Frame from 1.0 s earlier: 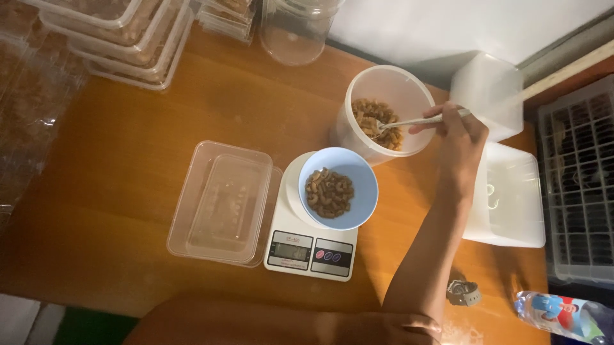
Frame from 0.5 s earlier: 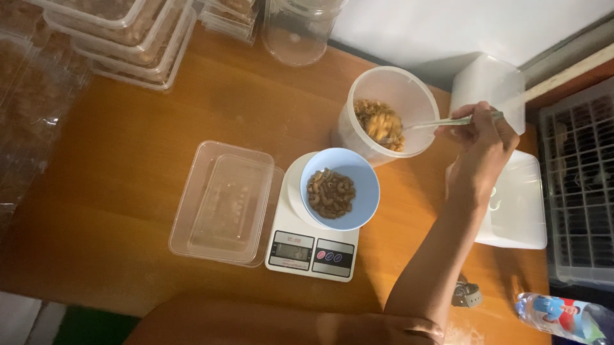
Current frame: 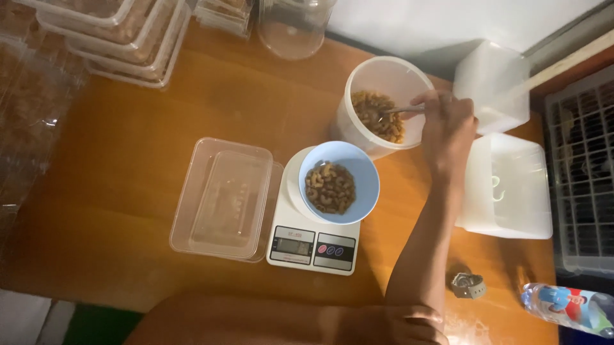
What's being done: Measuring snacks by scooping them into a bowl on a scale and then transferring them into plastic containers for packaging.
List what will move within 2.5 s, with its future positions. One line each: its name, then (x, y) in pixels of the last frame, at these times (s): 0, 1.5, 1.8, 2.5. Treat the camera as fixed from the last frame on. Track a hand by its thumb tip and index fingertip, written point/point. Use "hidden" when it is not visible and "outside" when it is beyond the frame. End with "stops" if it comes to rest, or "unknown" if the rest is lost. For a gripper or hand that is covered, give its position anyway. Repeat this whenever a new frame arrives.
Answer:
metal spoon: (407, 109) (427, 97) (407, 119) (431, 110)
right hand: (430, 99)/(411, 110) (460, 100)/(439, 103) (435, 97)/(412, 117) (483, 96)/(453, 106)

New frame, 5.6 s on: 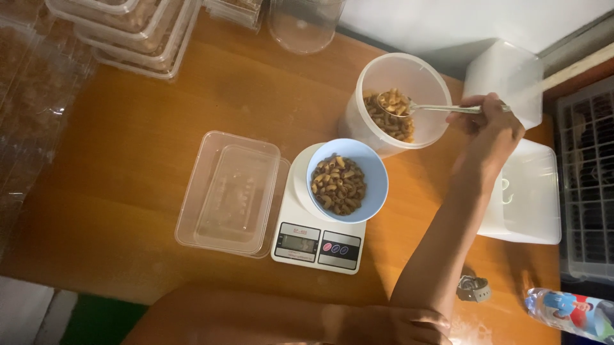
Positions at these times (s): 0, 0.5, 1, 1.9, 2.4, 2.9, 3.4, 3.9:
metal spoon: (439, 108) (444, 114) (417, 112) (447, 108) (437, 97) (423, 115) (438, 108) (441, 112)
right hand: (492, 101)/(462, 104) (501, 91)/(467, 110) (437, 101)/(419, 110) (500, 98)/(471, 105) (480, 97)/(453, 105) (457, 99)/(431, 108) (490, 98)/(460, 103) (496, 92)/(464, 107)

